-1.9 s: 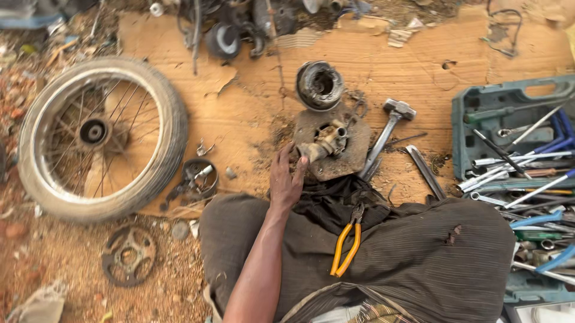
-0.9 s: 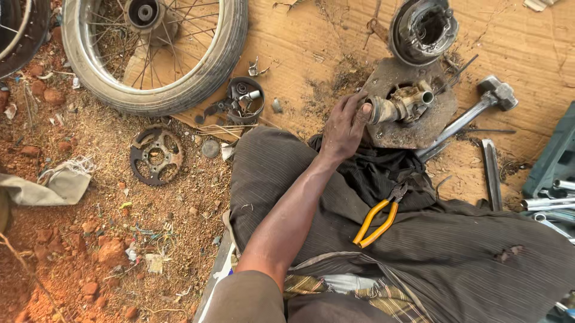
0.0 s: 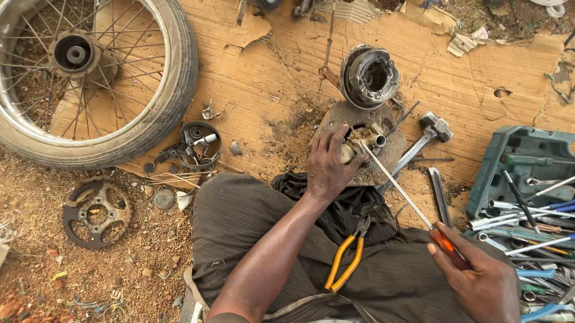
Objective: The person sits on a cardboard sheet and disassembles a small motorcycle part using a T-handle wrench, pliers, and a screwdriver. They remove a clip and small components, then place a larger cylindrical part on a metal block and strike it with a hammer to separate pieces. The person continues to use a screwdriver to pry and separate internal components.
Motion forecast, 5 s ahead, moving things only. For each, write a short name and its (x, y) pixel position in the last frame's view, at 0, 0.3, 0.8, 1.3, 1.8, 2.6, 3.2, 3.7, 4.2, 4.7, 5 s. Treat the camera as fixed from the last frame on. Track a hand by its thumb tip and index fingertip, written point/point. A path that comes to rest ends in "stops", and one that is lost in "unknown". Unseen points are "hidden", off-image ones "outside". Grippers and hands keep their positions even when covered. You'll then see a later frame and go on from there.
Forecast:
dirty curved intake pipe: (344, 153) (347, 153) (348, 153) (349, 154) (349, 156) (348, 155) (353, 163) (354, 164) (354, 167) (350, 163) (344, 158)
red-handled screwdriver: (427, 223) (430, 226) (445, 211) (428, 191) (434, 182) (437, 142) (436, 145) (398, 127) (423, 126) (444, 183) (409, 210)
left hand: (363, 158)/(345, 125) (362, 160)/(344, 126) (360, 165)/(341, 126) (352, 165)/(344, 137) (357, 168)/(342, 141) (358, 168)/(331, 133) (364, 174)/(335, 151) (364, 175)/(338, 152) (364, 179)/(341, 155) (361, 176)/(339, 155) (350, 175)/(341, 143)
right hand: (431, 251)/(443, 227) (437, 257)/(445, 231) (454, 239)/(461, 210) (436, 199)/(435, 202) (445, 188)/(453, 193) (444, 146)/(458, 137) (441, 149)/(459, 138) (423, 137)/(406, 102) (523, 81)/(487, 101) (559, 189)/(503, 200) (406, 219)/(420, 223)

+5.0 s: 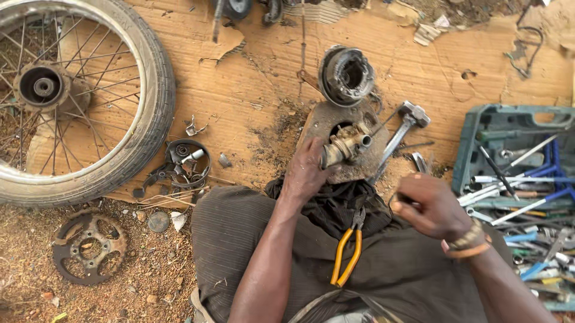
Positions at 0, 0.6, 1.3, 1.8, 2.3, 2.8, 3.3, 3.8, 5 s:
small metal carburetor: (352, 140) (349, 140) (347, 135) (346, 142) (350, 151) (303, 162) (294, 149) (292, 148) (312, 149)
dirty curved intake pipe: (331, 155) (325, 163) (329, 163) (349, 176) (375, 187) (325, 163) (331, 143) (327, 139) (337, 130)
steel hammer: (397, 137) (397, 137) (397, 137) (397, 137) (397, 137) (397, 137) (397, 137) (395, 138) (450, 160)
left hand: (339, 170)/(326, 141) (320, 179)/(316, 153) (329, 178)/(318, 162) (343, 201)/(334, 178) (317, 156)/(306, 139) (311, 188)/(294, 136) (316, 176)/(280, 125) (306, 162)/(277, 147) (316, 170)/(294, 145)
right hand: (397, 206)/(410, 207) (358, 158)/(396, 127) (349, 144)/(365, 128) (341, 175)/(372, 154) (364, 194)/(379, 168) (328, 180)/(320, 156) (373, 160)/(392, 141) (374, 168)/(390, 159) (410, 202)/(415, 190)

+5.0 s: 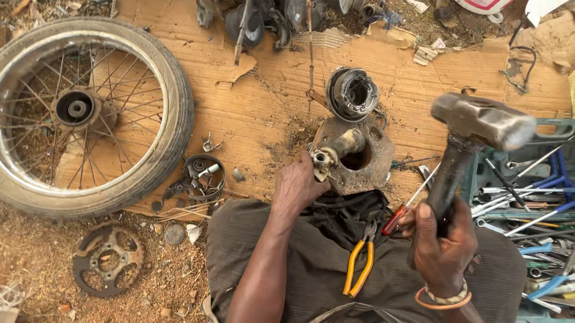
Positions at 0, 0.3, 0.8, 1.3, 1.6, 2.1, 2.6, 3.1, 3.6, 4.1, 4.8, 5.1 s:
small metal carburetor: (322, 162) (334, 160) (331, 161) (331, 165) (332, 170) (331, 167) (331, 165) (328, 169) (326, 171) (319, 170) (267, 146) (276, 142)
dirty curved intake pipe: (346, 144) (348, 148) (353, 152) (357, 156) (360, 158) (359, 159) (356, 156) (359, 159) (357, 161) (354, 155) (354, 155) (346, 161)
steel hammer: (456, 166) (369, 175) (374, 179) (537, 193) (461, 144) (409, 161) (380, 181) (393, 183) (544, 205) (525, 232) (375, 231) (375, 231)
left hand: (327, 183)/(305, 159) (336, 183)/(316, 150) (338, 184)/(319, 151) (334, 186)/(311, 160) (337, 191)/(313, 144) (335, 186)/(316, 144) (330, 186)/(310, 160) (325, 191)/(306, 164) (324, 189)/(307, 162) (321, 191)/(303, 158) (283, 155)/(264, 154) (292, 153)/(276, 144)
right hand: (421, 209)/(425, 197) (370, 199)/(385, 178) (374, 206)/(385, 193) (463, 196)/(474, 193) (433, 191)/(441, 190) (396, 202)/(403, 203) (369, 215)/(374, 215) (363, 205)/(376, 205) (488, 187)/(485, 189) (565, 203)/(542, 214) (377, 208)/(387, 192) (365, 164)/(345, 143)

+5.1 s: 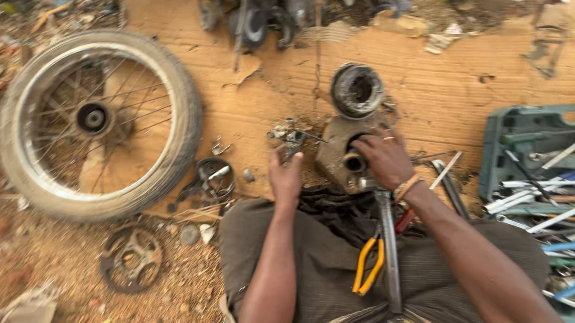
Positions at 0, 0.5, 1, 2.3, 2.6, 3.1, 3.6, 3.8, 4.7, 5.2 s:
small metal carburetor: (289, 138) (289, 138) (289, 138) (341, 152) (350, 158) (353, 160) (350, 161) (353, 159) (352, 168) (355, 167)
dirty curved intake pipe: (356, 158) (229, 152) (177, 227) stops
steel hammer: (387, 229) (387, 223) (385, 222) (418, 150) stops
flat steel bar: (451, 188) (451, 188) (451, 188) (451, 188) (451, 188) (451, 188) (451, 188) (451, 188) (444, 192) (473, 185)
left hand: (301, 152)/(285, 144) (245, 159)/(222, 154) (235, 173)/(220, 157) (311, 149)/(316, 150) (311, 142)/(320, 151) (320, 141)/(325, 149) (334, 145)/(324, 133) (356, 176)/(348, 145) (348, 197)/(344, 142) (356, 205)/(348, 142)
right hand: (376, 161)/(354, 139) (359, 213)/(364, 189) (393, 234)/(399, 221) (372, 186)/(390, 159) (355, 183)/(374, 158) (357, 185)/(369, 163) (359, 185)/(364, 166) (362, 183)/(366, 165) (438, 200)/(456, 190) (463, 191)/(479, 191)

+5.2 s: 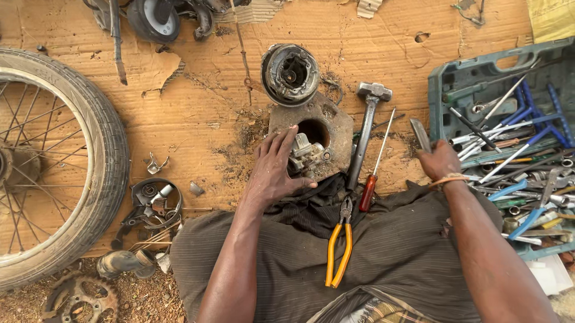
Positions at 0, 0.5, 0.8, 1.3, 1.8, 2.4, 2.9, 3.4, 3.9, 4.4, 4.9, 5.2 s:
small metal carburetor: (306, 154) (306, 153) (307, 153) (310, 153) (324, 150) (318, 144) (318, 140) stops
flat steel bar: (425, 145) (405, 144) (358, 168) (370, 171) (372, 154) (370, 139) (368, 143) (351, 141) (336, 146) (353, 152) (338, 144) (339, 145)
left hand: (315, 193)/(294, 129) (313, 190)/(295, 125) (316, 187)/(300, 126) (313, 181)/(305, 127) (332, 177)/(308, 124) (330, 172)/(302, 121) (328, 170)/(297, 118) (331, 168)/(301, 119) stops
right hand: (417, 153)/(431, 150) (398, 163)/(409, 150) (347, 193)/(346, 183) (342, 179)/(341, 181) (360, 183)/(365, 172) (368, 163)/(366, 154) (368, 171)/(367, 156) (352, 167)/(357, 153) (349, 172)/(354, 158) (349, 162)/(352, 148) (352, 167)/(354, 149) (352, 166)/(353, 150)

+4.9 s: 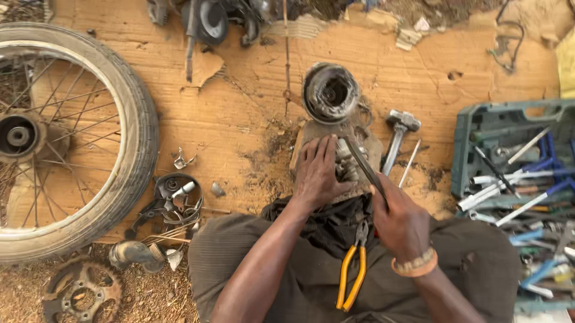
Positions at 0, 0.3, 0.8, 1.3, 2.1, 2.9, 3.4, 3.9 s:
red-handled screwdriver: (401, 183) (401, 183) (401, 183) (401, 183) (401, 183) (401, 183) (373, 194) (387, 198)
flat steel bar: (366, 168) (365, 169) (387, 188) (374, 168) (433, 187) stops
black rag: (328, 222) (328, 222) (328, 222) (328, 222) (328, 222) (330, 220) (294, 196) (291, 193)
left hand: (352, 185)/(333, 135) (353, 186)/(332, 134) (351, 186)/(331, 134) (353, 184)/(331, 134) (324, 168)/(311, 147) (344, 240)/(340, 230) (281, 177)/(274, 157) (327, 150)/(325, 141)
right hand: (376, 193)/(380, 175) (375, 191)/(378, 176) (378, 188)/(383, 175) (378, 188)/(384, 171) (365, 216)/(363, 206) (375, 234)/(352, 202) (368, 221)/(355, 209) (379, 218)/(371, 206)

